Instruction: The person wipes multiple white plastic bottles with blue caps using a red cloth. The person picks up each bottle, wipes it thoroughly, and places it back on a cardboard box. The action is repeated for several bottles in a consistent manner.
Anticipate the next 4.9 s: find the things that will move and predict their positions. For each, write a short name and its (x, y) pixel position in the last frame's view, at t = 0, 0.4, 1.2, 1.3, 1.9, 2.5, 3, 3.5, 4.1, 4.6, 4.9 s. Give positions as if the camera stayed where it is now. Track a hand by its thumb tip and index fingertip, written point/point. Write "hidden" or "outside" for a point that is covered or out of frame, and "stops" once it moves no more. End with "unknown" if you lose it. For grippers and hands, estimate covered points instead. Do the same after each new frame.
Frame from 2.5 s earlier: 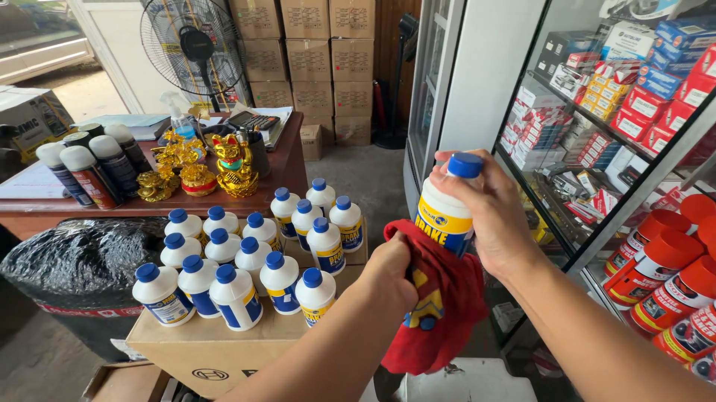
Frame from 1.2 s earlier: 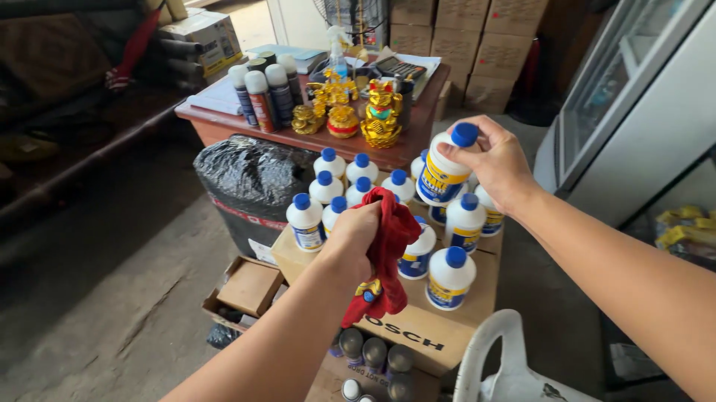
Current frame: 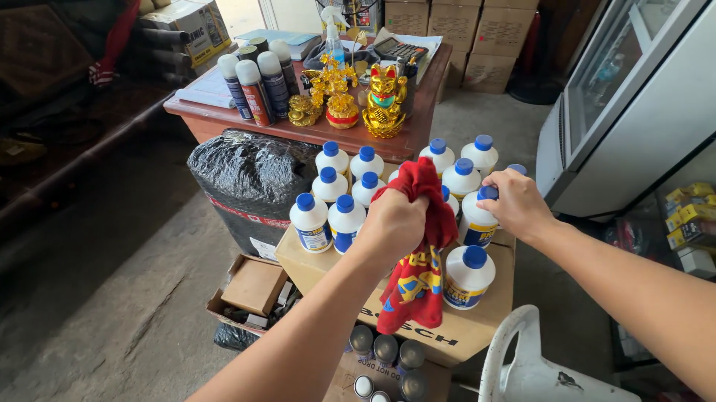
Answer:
red printed cloth: (420, 246) (491, 200) (646, 280) (653, 295) (705, 329) (686, 309) (698, 334) (684, 280) outside (618, 309) (659, 296)
white bottle with blue cap: (479, 219) (517, 224) outside outside outside outside outside outside outside outside outside
left hand: (425, 195)/(429, 184) (515, 187)/(513, 183) (640, 169)/(650, 174) (652, 172)/(664, 171) outside outside outside outside outside (696, 227)/(679, 232) outside/(707, 244)
right hand: (478, 204)/(485, 185) (537, 161)/(566, 132) outside/(627, 243) outside/(643, 247) outside/(712, 275) outside/(701, 290) outside outside/(708, 285) outside (672, 321)/outside (678, 344)/outside

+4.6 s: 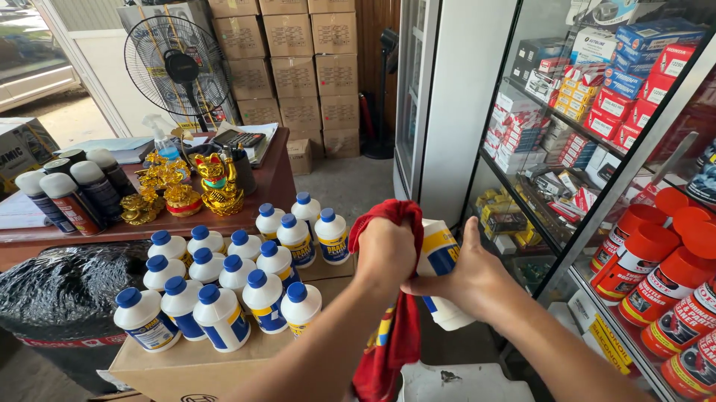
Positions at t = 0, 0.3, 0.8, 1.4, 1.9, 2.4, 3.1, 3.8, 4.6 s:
red printed cloth: (392, 296) (406, 276) (397, 291) (402, 303) (434, 296) (446, 242) (424, 248) (510, 269) (429, 254)
white bottle with blue cap: (441, 274) (445, 284) (456, 284) (481, 223) (530, 198) (506, 276) (484, 249) (549, 194) (528, 268)
left hand: (408, 220)/(407, 226) (421, 227)/(418, 229) (386, 205)/(406, 196) (445, 214)/(459, 231) (424, 242)/(461, 271) (445, 156)/(471, 156) (414, 145)/(451, 163) (501, 203)/(491, 209) (476, 173)/(496, 206)
right hand: (412, 291)/(490, 225) (412, 306)/(450, 272) (424, 309)/(451, 277) (488, 224)/(450, 218) (552, 191)/(492, 181) (470, 290)/(483, 244) (456, 261)/(452, 237) (548, 188)/(519, 192) (533, 227)/(478, 242)

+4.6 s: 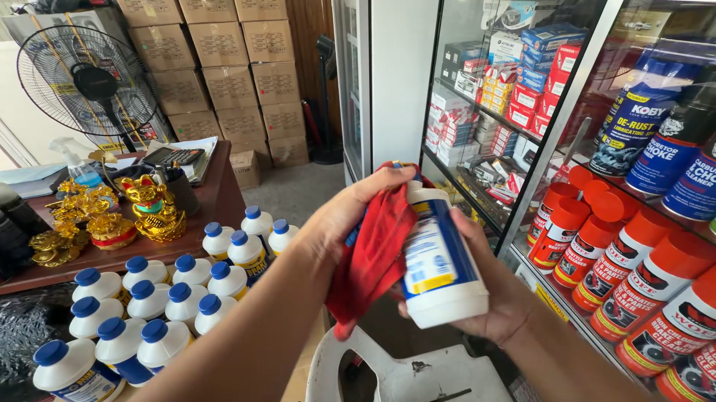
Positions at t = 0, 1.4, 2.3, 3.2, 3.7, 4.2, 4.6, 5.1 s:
red printed cloth: (373, 251) (395, 271) (217, 335) (190, 297) (229, 260) (256, 287) (232, 306) (219, 338)
white bottle with blue cap: (436, 251) (414, 196) (287, 272) (265, 285) stops
white bottle with blue cap: (284, 240) (284, 240) (284, 240) (290, 242) (296, 228) (297, 268) (292, 281) (286, 316)
left hand: (405, 170)/(428, 198) (356, 207)/(379, 211) (184, 256)/(196, 269) (170, 265)/(188, 259) (219, 236)/(226, 229) (253, 214)/(271, 211) (227, 236)/(253, 226) (237, 249)/(269, 246)
right hand: (460, 213)/(414, 233) (399, 204)/(408, 186) (278, 292)/(289, 250) (286, 262)/(302, 225) (285, 247)/(303, 218) (271, 274)/(285, 249) (284, 278)/(273, 286) (301, 270)/(249, 321)

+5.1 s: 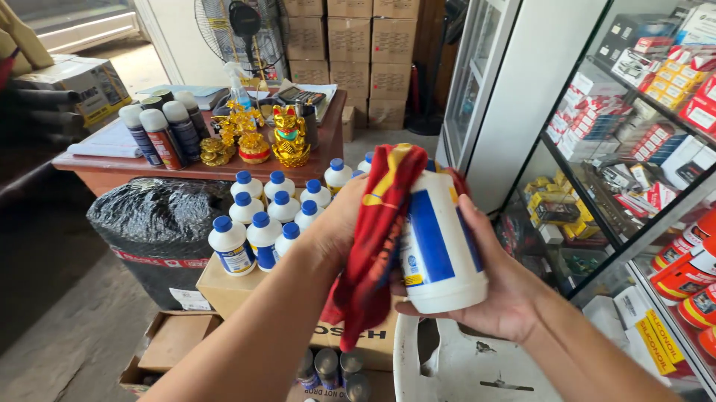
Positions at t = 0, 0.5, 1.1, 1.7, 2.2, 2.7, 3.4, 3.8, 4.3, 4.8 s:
red printed cloth: (375, 240) (405, 236) (404, 237) (424, 229) (422, 235) (433, 231) (501, 237) (501, 230) (485, 227) (493, 233)
white bottle with blue cap: (440, 237) (468, 230) (494, 225) (481, 251) (488, 235) (487, 242) (492, 163) (509, 164) (506, 177) (509, 177)
left hand: (406, 174)/(428, 180) (424, 162)/(443, 177) (419, 183)/(431, 187) (426, 191)/(443, 178) (443, 177)/(431, 185) (437, 169)/(448, 168) (505, 176)/(507, 191) (469, 159)/(485, 163) (487, 154)/(492, 172) (486, 145)/(478, 170)
right hand: (469, 202)/(404, 233) (484, 222)/(449, 228) (526, 199)/(462, 228) (483, 234)/(453, 252) (462, 266)/(500, 218) (475, 238)/(465, 246) (545, 152)/(507, 165) (555, 145)/(533, 165) (539, 145)/(534, 156) (532, 128)/(478, 152)

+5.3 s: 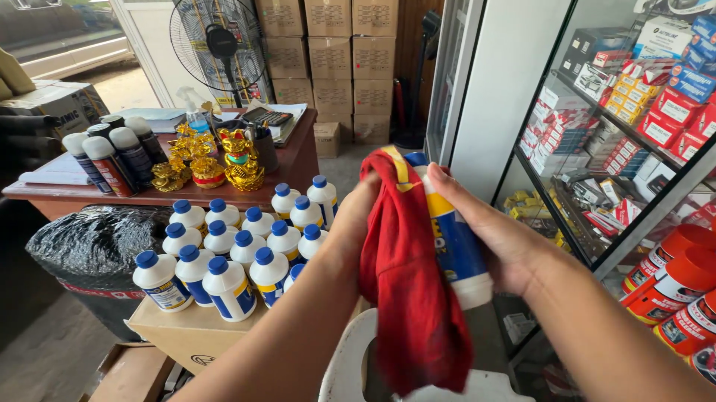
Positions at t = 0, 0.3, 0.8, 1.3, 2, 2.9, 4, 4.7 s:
red printed cloth: (412, 274) (386, 251) (439, 267) (405, 284) (270, 218) (285, 237) (311, 219) (299, 254)
white bottle with blue cap: (450, 234) (447, 259) (466, 195) (431, 211) (355, 222) (341, 224) hidden hidden
white bottle with blue cap: (307, 217) (307, 217) (307, 217) (307, 217) (307, 217) hidden (342, 217) (347, 256)
left hand: (389, 168)/(415, 178) (399, 170)/(417, 181) (432, 195)/(460, 203) (388, 244)/(387, 258) (261, 186)/(256, 190) (309, 205)/(304, 200) (327, 154)/(339, 164) (338, 175)/(358, 193)
right hand: (437, 169)/(400, 204) (399, 231)/(400, 203) (459, 159)/(451, 166) (409, 207)/(429, 188) (346, 233)/(359, 204) (345, 243)/(353, 213) (316, 239)/(353, 227) (318, 248)/(325, 257)

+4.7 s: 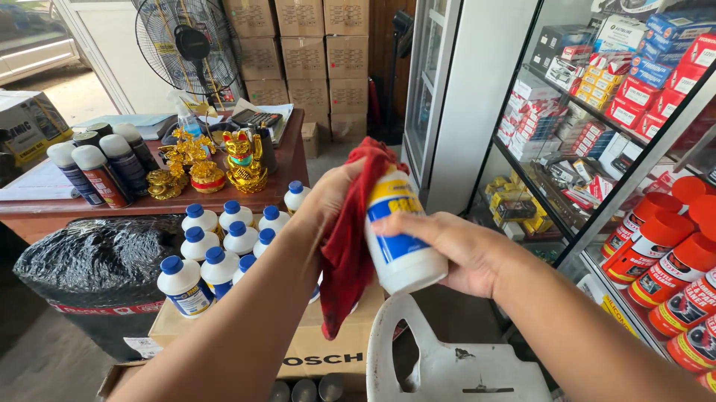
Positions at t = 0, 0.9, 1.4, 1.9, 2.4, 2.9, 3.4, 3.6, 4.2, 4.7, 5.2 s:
red printed cloth: (350, 234) (386, 245) (397, 231) (424, 258) (446, 180) (447, 232) (474, 252) (465, 246) (417, 234) (430, 239) (427, 214)
white bottle with blue cap: (401, 229) (429, 231) (462, 212) (483, 225) (480, 174) (458, 149) (496, 153) (492, 148) (451, 158) (456, 191) (433, 177)
left hand: (382, 159)/(397, 175) (403, 187)/(413, 191) (413, 161)/(443, 179) (431, 152)/(476, 177) (475, 185)/(455, 198) (433, 160)/(420, 171) (434, 174)/(464, 171) (446, 169)/(480, 169) (391, 178)/(412, 184) (457, 173)/(453, 178) (426, 165)/(419, 166)
right hand: (382, 223)/(375, 235) (398, 253)/(420, 247) (491, 218)/(427, 222) (516, 199)/(442, 235) (520, 150)/(464, 171) (480, 172)/(477, 170) (486, 128)/(487, 126) (463, 141)/(495, 119) (443, 167)/(456, 127) (453, 205)/(461, 150) (445, 189)/(434, 147)

